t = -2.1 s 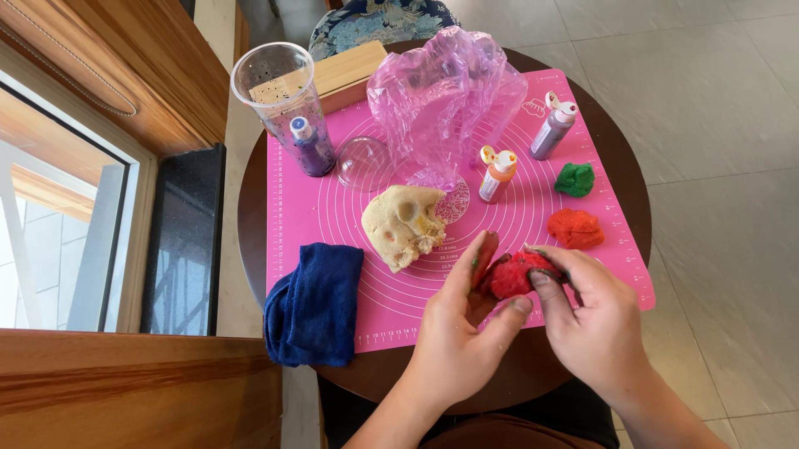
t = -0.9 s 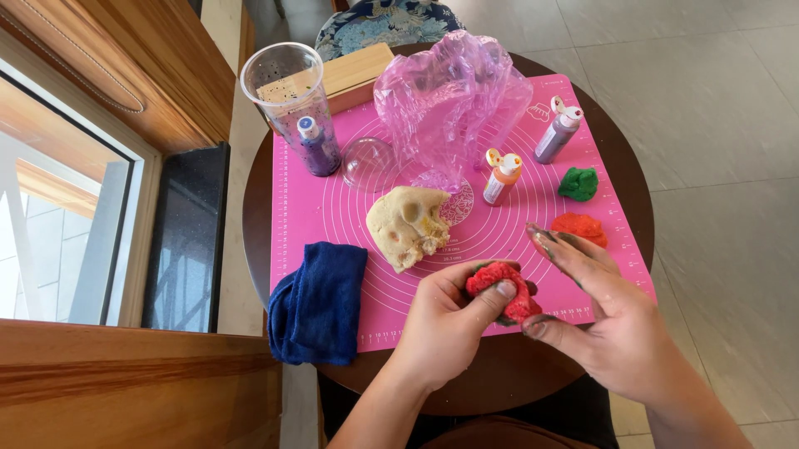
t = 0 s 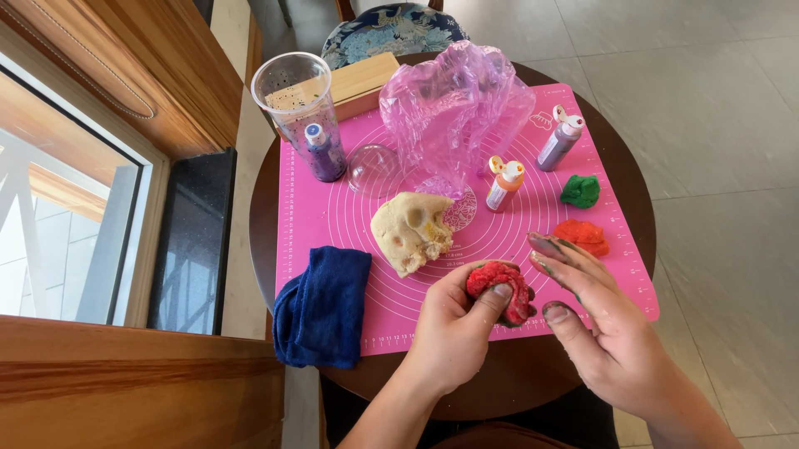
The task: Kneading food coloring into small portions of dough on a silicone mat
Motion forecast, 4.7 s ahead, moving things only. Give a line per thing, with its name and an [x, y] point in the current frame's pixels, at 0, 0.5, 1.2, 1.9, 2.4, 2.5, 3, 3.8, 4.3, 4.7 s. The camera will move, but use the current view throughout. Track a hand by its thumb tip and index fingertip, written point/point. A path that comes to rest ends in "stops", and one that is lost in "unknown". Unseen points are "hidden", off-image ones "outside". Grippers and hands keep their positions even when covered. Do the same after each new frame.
red dough ball: [502, 289] [503, 306] [505, 279] [501, 282] [484, 280] [494, 276] [510, 282] [499, 281] [520, 275] [546, 278]
left hand: [508, 282]/[519, 273] [491, 284]/[518, 270] [517, 295]/[515, 252] [490, 276]/[503, 246] [473, 267]/[475, 245] [478, 277]/[457, 230] [498, 279]/[506, 264] [489, 271]/[483, 256] [505, 294]/[506, 255] [527, 322]/[471, 240]
right hand: [548, 308]/[534, 258] [502, 325]/[508, 310] [523, 297]/[520, 246] [520, 304]/[540, 262] [525, 298]/[527, 256] [515, 300]/[520, 255] [532, 314]/[520, 262] [511, 305]/[525, 255] [536, 276]/[528, 253] [553, 275]/[551, 248]

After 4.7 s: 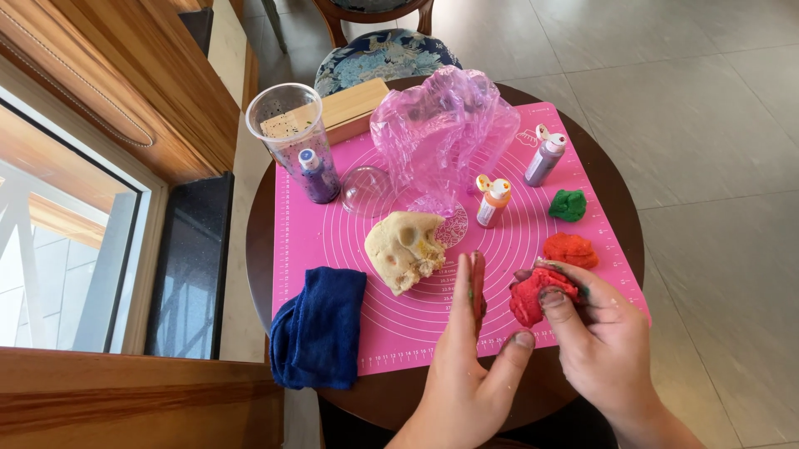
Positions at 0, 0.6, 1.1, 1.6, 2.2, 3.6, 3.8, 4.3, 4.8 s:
red dough ball: [539, 294] [499, 286] [476, 284] [514, 305] [504, 295] [492, 304] [509, 296] [496, 302] [472, 283]
left hand: [522, 339]/[464, 260] [496, 292]/[499, 272] [461, 277]/[485, 265] [502, 313]/[484, 256] [504, 331]/[500, 269] [490, 310]/[498, 284] [509, 322]/[507, 274] [507, 316]/[464, 257] [476, 297]/[464, 257]
right hand: [546, 291]/[543, 265] [550, 324]/[522, 257] [531, 311]/[542, 259] [526, 311]/[527, 293] [525, 307]/[530, 281] [522, 322]/[517, 286] [527, 293]/[528, 279] [520, 308]/[522, 276] [519, 361]/[500, 319]

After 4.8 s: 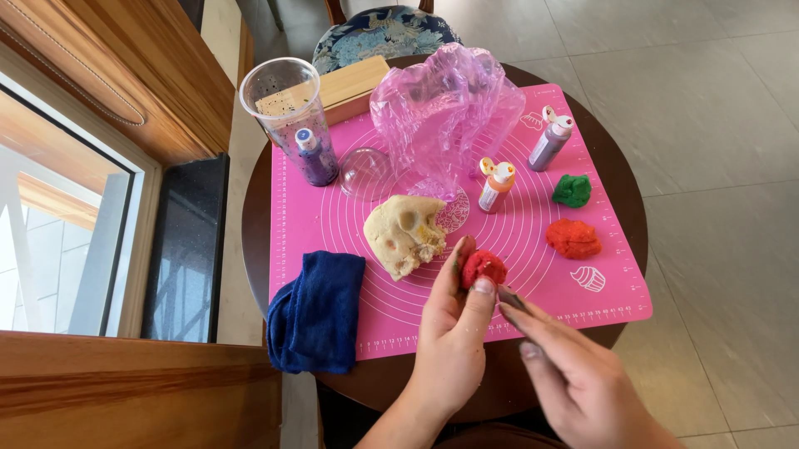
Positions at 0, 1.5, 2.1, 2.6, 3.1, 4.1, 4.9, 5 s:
red dough ball: [482, 269] [525, 324] [513, 319] [527, 221] stops
left hand: [483, 284]/[470, 243] [527, 349]/[526, 289] [495, 315]/[526, 295] [473, 310]/[474, 278] [463, 313]/[465, 282] [434, 298]/[457, 286] [442, 305]/[462, 291] [444, 307]/[461, 291]
right hand: [526, 349]/[507, 307] [507, 337]/[521, 304] [503, 339]/[506, 296] [518, 240]/[523, 205] [622, 194]/[617, 182] [586, 197]/[583, 175] [580, 196]/[583, 194] [578, 194]/[582, 187]

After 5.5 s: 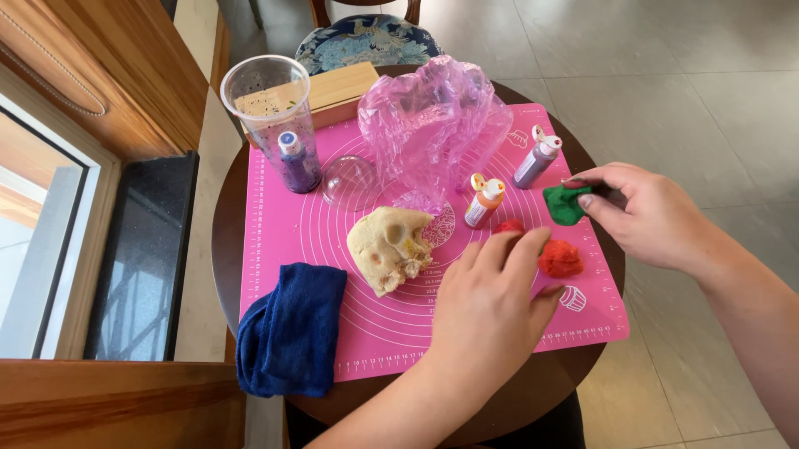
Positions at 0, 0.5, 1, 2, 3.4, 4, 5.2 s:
larger green dough lump: [566, 203] [596, 203] [593, 207] [547, 204] stops
small green dough piece: hidden hidden [623, 186] [638, 221] [328, 264] [346, 269] [347, 275]
left hand: [556, 292]/[542, 232] [576, 230]/[582, 178] [587, 225]/[588, 173] [595, 221]/[601, 191] [324, 290]/[321, 248] [327, 280]/[338, 250] [324, 284]/[344, 251]
right hand: [584, 197]/[569, 186] [603, 228]/[589, 182] [618, 195]/[606, 181] [657, 228]/[650, 200] [275, 152]/[237, 159] [360, 249]/[318, 225] [261, 150]/[287, 119]

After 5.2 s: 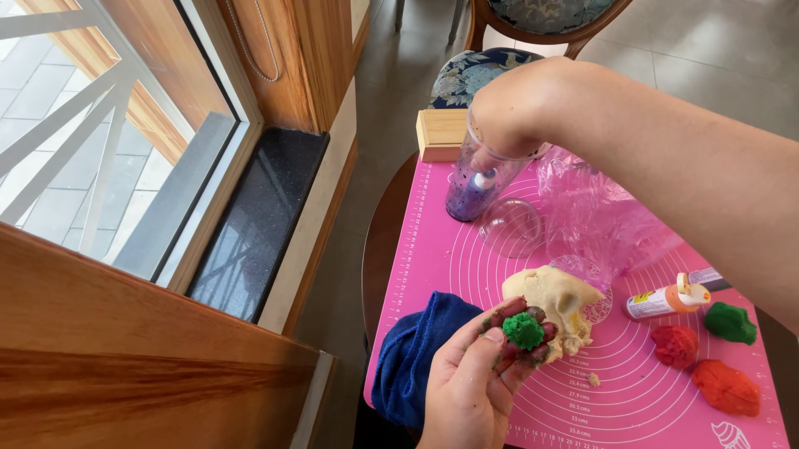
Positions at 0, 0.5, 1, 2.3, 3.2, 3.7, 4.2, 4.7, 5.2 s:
small green dough piece: [523, 331] [511, 323] [471, 283] [462, 261] [522, 295] [525, 286] [513, 300] [506, 318] [576, 359]
blue food coloring bottle: [476, 193] [475, 194] [489, 176] [562, 110] [568, 288] [643, 228] [511, 92] [447, 170] [434, 180]
left hand: [498, 331]/[519, 302] [489, 324]/[509, 294] [460, 291]/[469, 259] [449, 252]/[457, 235] [481, 294]/[521, 296] [464, 284]/[517, 276] [474, 308]/[503, 276] [477, 326]/[500, 291] [570, 371]/[567, 322]
right hand: [473, 176]/[500, 152] [465, 196]/[509, 147] [505, 165]/[535, 147] [640, 84]/[615, 47] [615, 340]/[603, 277] [732, 237]/[727, 166] [561, 65]/[620, 99] [458, 171]/[455, 142] [664, 367]/[636, 326]

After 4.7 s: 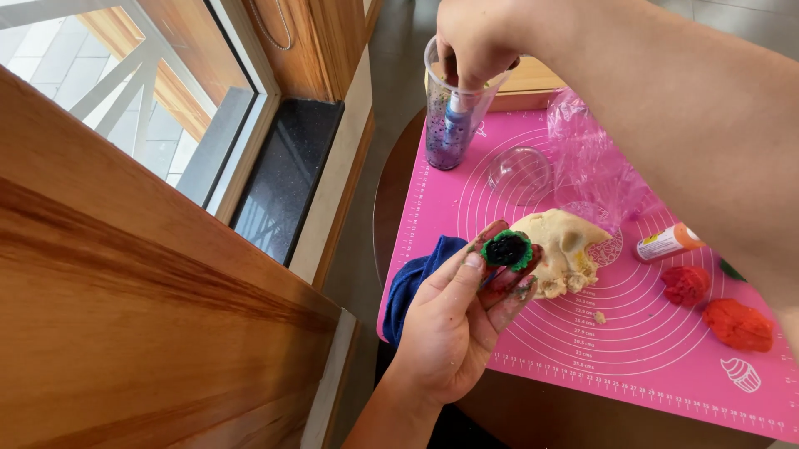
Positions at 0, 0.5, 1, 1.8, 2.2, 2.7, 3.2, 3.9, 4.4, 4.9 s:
small green dough piece: [507, 251] [574, 288] [655, 356] [658, 348] [643, 344] [657, 336] [654, 338] [651, 342] [640, 342] [658, 343]
blue food coloring bottle: [454, 121] [442, 132] stops
left hand: [478, 258]/[502, 228] [567, 297]/[569, 256] [649, 358]/[654, 336] [653, 366]/[643, 320] [659, 363]/[639, 319] [657, 365]/[648, 320] [664, 378]/[674, 309] [653, 368]/[657, 324] [640, 348]/[631, 319] [648, 361]/[655, 328]
right hand: [463, 118]/[460, 90] [652, 279]/[628, 244] [667, 374]/[660, 337] [669, 355]/[657, 335] [677, 368]/[652, 333] [672, 349]/[680, 331] [655, 349]/[643, 320] [660, 352]/[649, 334] [666, 366]/[663, 331] [669, 353]/[663, 336]

